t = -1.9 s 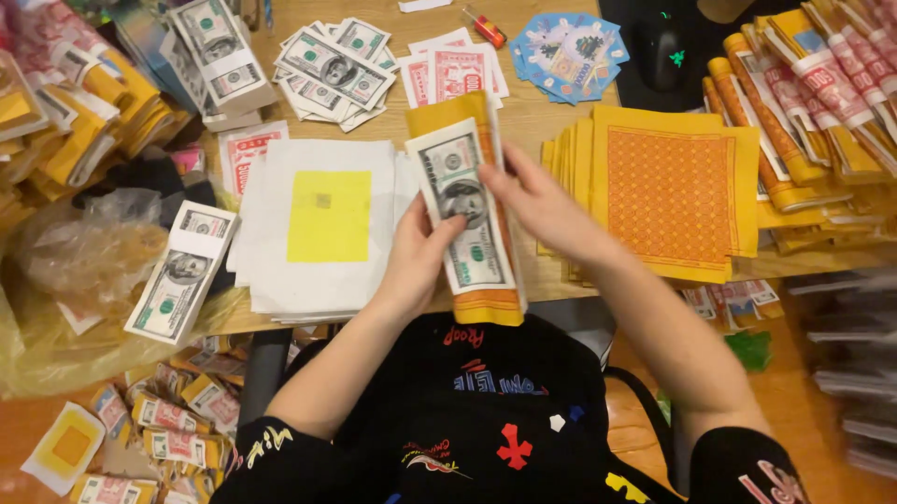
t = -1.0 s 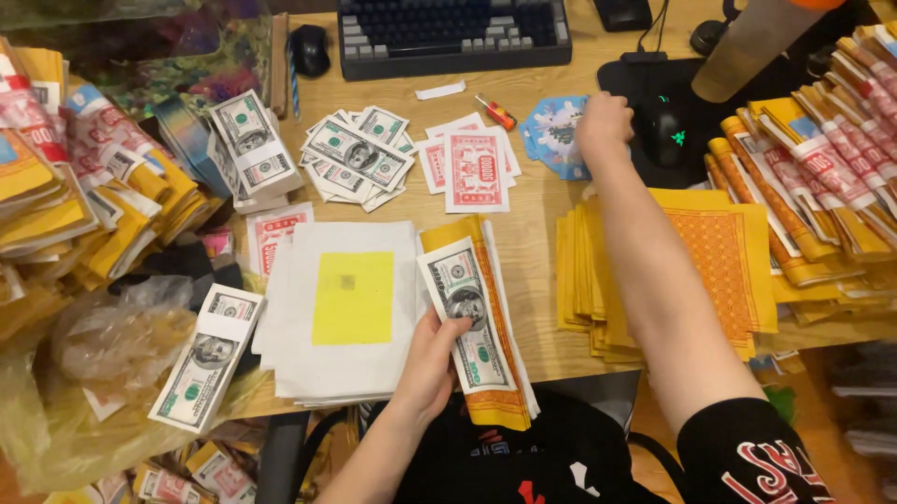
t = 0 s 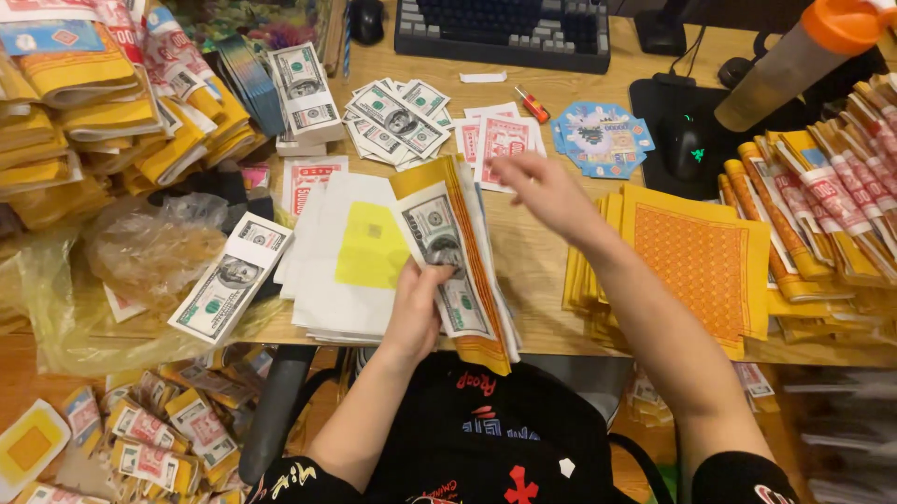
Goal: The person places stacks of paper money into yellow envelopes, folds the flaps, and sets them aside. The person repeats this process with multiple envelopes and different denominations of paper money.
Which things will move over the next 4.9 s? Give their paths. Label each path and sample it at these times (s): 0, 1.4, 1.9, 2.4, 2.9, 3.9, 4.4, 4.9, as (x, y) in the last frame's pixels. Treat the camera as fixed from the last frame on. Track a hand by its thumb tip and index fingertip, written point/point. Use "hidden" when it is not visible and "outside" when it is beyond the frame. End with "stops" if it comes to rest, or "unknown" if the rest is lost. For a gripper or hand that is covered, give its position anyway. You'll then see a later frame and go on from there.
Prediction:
folded yellow paper packet with a hundred-dollar note: (453, 263) (478, 256) (502, 268) (465, 234) (501, 255) (581, 280) stops
red and white 500000 note: (506, 148) (556, 263) (548, 266) (494, 237) (508, 277) (590, 294) stops
left hand: (450, 265)/(447, 248) (471, 253)/(465, 219) (484, 256)/(483, 232) (460, 251)/(434, 221) (484, 266)/(473, 232) (164, 247)/(180, 235) (152, 228)/(157, 226) (111, 177)/(105, 176)
right hand: (495, 172)/(483, 169) (556, 247)/(527, 202) (542, 244)/(532, 205) (519, 296)/(516, 245) (502, 277)/(509, 254) (579, 282)/(576, 270) (586, 282)/(585, 267) (580, 283)/(578, 271)

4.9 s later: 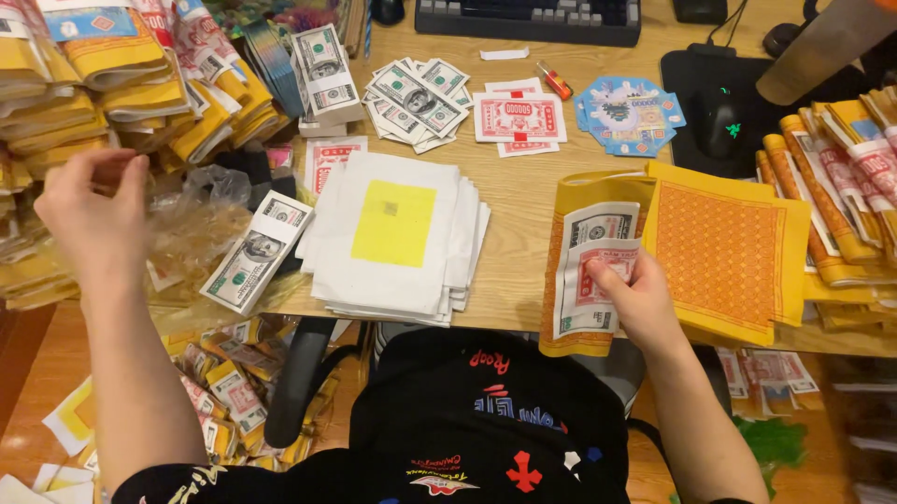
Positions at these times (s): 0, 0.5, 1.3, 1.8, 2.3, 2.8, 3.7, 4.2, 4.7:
folded yellow paper packet with a hundred-dollar note: (597, 263) (522, 272) (526, 302) (519, 303) (523, 254) (502, 233) (504, 211) (430, 235) (23, 443)
red and white 500000 note: (604, 276) (535, 284) (531, 319) (526, 320) (526, 280) (548, 265) (509, 235) (440, 268) outside
left hand: (140, 160)/(135, 158) (467, 236)/(502, 234) (524, 297)/(522, 296) (515, 296)/(517, 295) (516, 269)/(489, 229) (521, 263)/(520, 285) (479, 207)/(486, 185) (370, 262)/(388, 230) outside
right hand: (592, 265)/(591, 254) (517, 275)/(526, 267) (521, 280)/(521, 258) (578, 272)/(559, 252) (525, 263)/(538, 235) (531, 254)/(536, 242) (513, 242)/(517, 227) (467, 262)/(482, 272) (512, 292)/(490, 277)

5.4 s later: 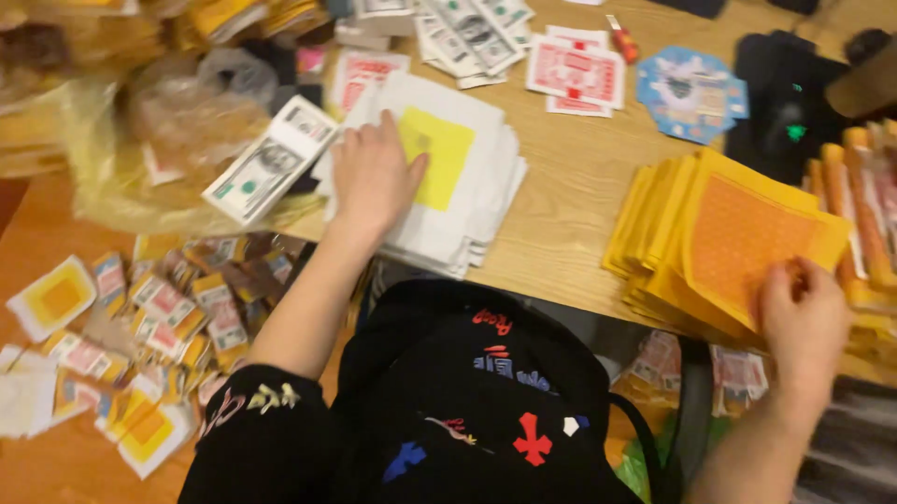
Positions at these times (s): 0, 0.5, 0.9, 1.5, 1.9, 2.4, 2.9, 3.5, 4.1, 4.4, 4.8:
yellow sheet with orange pattern: (757, 249) (725, 254) (763, 258) (491, 180) (484, 166) (696, 227) (695, 139) (658, 370) (657, 252) (710, 272) (688, 288)
white sheet with yellow square: (428, 162) (430, 168) (432, 171) (400, 180) (466, 202) (569, 238) (644, 250) (794, 391) hidden hidden hidden
left hand: (424, 154)/(383, 115) (421, 159)/(370, 110) (409, 149)/(360, 93) (412, 133)/(413, 117) (430, 141)/(427, 115) (569, 284)/(629, 269) (554, 213)/(559, 182) (618, 289)/(650, 291) (627, 239)/(628, 202) (470, 37)/(504, 33) (457, 21)/(474, 16)
right hand: (783, 266)/(795, 263) (763, 251)/(808, 234) (827, 256)/(845, 242) (543, 168)/(556, 146) (526, 162)/(536, 141) (688, 229)/(640, 208) (750, 251)/(750, 224) (808, 313)/(726, 343) (654, 245)/(659, 225) (715, 266)/(712, 237) (698, 279)/(702, 263)

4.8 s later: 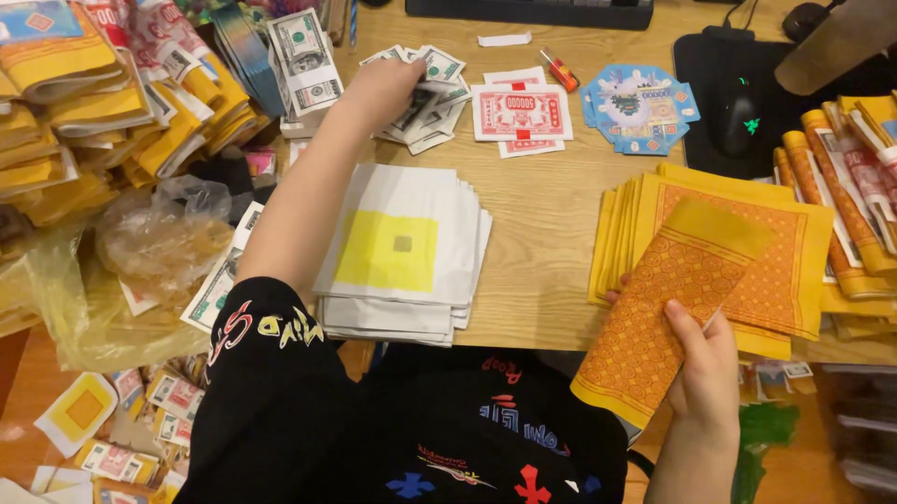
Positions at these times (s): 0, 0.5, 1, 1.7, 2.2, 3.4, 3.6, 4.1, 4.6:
yellow sheet with orange pattern: (671, 308) (601, 251) (564, 246) (496, 268) (495, 260) (436, 262) (428, 264) (432, 258) (467, 251)
white sheet with yellow square: hidden hidden hidden (531, 271) (528, 256) (469, 256) (461, 260) (464, 252) hidden
hundred-dollar note: (418, 98) (586, 265) (550, 264) (486, 287) (484, 281) (427, 274) (420, 278) (427, 273) (473, 261)
red and white 500000 note with red tabs: (521, 112) (521, 112) (521, 112) (521, 112) (521, 112) (513, 110) (511, 111) (519, 93) (516, 230)
left hand: (393, 89)/(409, 81) (579, 279)/(596, 277) (522, 256)/(518, 206) (488, 261)/(491, 239) (484, 254)/(485, 231) (419, 252)/(419, 234) (412, 251)/(414, 238) (415, 247)/(413, 236) (452, 242)/(441, 204)
right hand: (673, 307)/(675, 287) (633, 221)/(623, 197) (581, 233)/(590, 192) (635, 124)/(625, 80) (643, 88)/(668, 78) (525, 132)/(519, 109) (533, 154)/(517, 110) (541, 98)/(536, 76) (511, 272)/(466, 250)

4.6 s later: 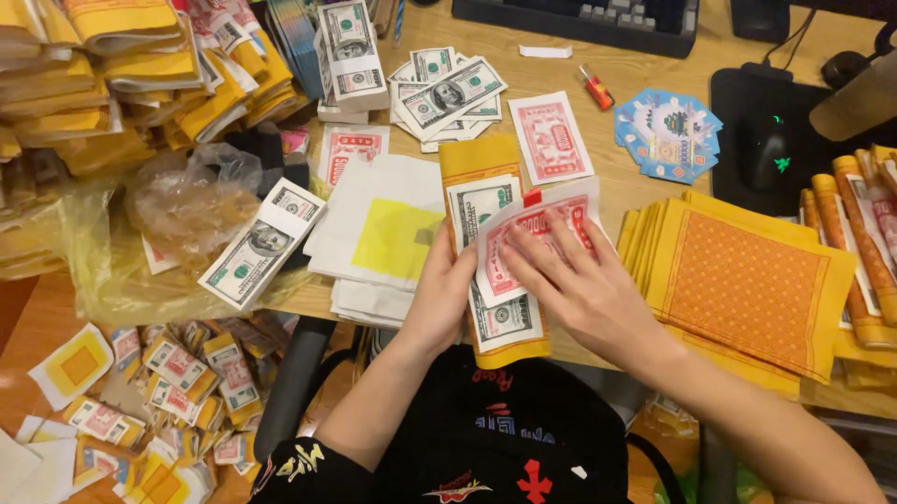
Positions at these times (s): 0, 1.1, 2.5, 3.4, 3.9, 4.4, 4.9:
yellow sheet with orange pattern: (493, 252) (415, 227) (486, 247) (623, 280) (620, 299) stops
white sheet with yellow square: hidden hidden (475, 194) (664, 204) (640, 223) stops
hundred-dollar note: (495, 263) (437, 263) (484, 295) (609, 306) (604, 325) stops
red and white 500000 note with red tabs: (540, 238) (487, 215) (512, 281) (624, 302) (609, 318) stops
left hand: (480, 241)/(473, 203) (411, 240)/(399, 215) (467, 283)/(453, 240) (171, 203)/(193, 217) (200, 209)/(196, 226) (203, 184)/(199, 207) (176, 164)/(177, 160)
right hand: (539, 277)/(497, 250) (481, 337)/(492, 264) (500, 296)/(527, 258) (606, 297)/(614, 279) (604, 313)/(608, 298) (607, 317)/(613, 293) (608, 315)/(612, 290)

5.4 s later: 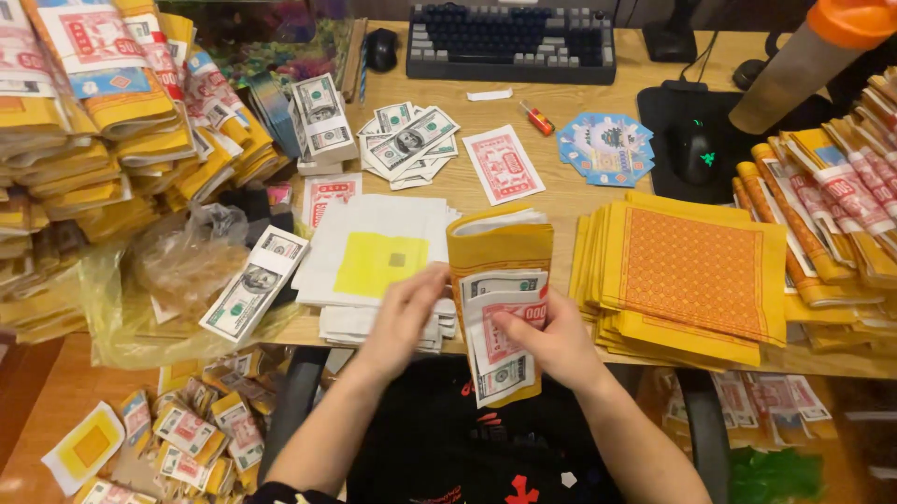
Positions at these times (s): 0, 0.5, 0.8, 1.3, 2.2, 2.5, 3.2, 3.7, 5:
yellow sheet with orange pattern: (502, 305) (499, 309) (510, 327) (503, 326) (478, 271) (465, 278) (511, 272) (470, 258) hidden
white sheet with yellow square: (500, 223) hidden hidden hidden (473, 255) (459, 267) (547, 216) hidden hidden
hundred-dollar note: (503, 336) (495, 331) (501, 344) (495, 343) hidden hidden (485, 308) (466, 288) hidden
red and white 500000 note with red tabs: (510, 328) (505, 327) (508, 345) (505, 347) (528, 308) (517, 308) (493, 307) (474, 289) hidden
left hand: (440, 275)/(472, 261) (490, 298)/(494, 296) (502, 315)/(503, 323) (499, 307)/(500, 320) (513, 304)/(504, 303) (495, 312)/(508, 328) (444, 288)/(420, 240) (445, 263)/(440, 230) (321, 326)/(326, 297)
right hand: (494, 321)/(503, 301) (541, 283)/(518, 275) (513, 315)/(511, 297) (586, 286)/(580, 263) (518, 290)/(540, 236) (496, 291)/(502, 245) (502, 283)/(526, 252) (490, 272)/(494, 260) (641, 290)/(619, 312)

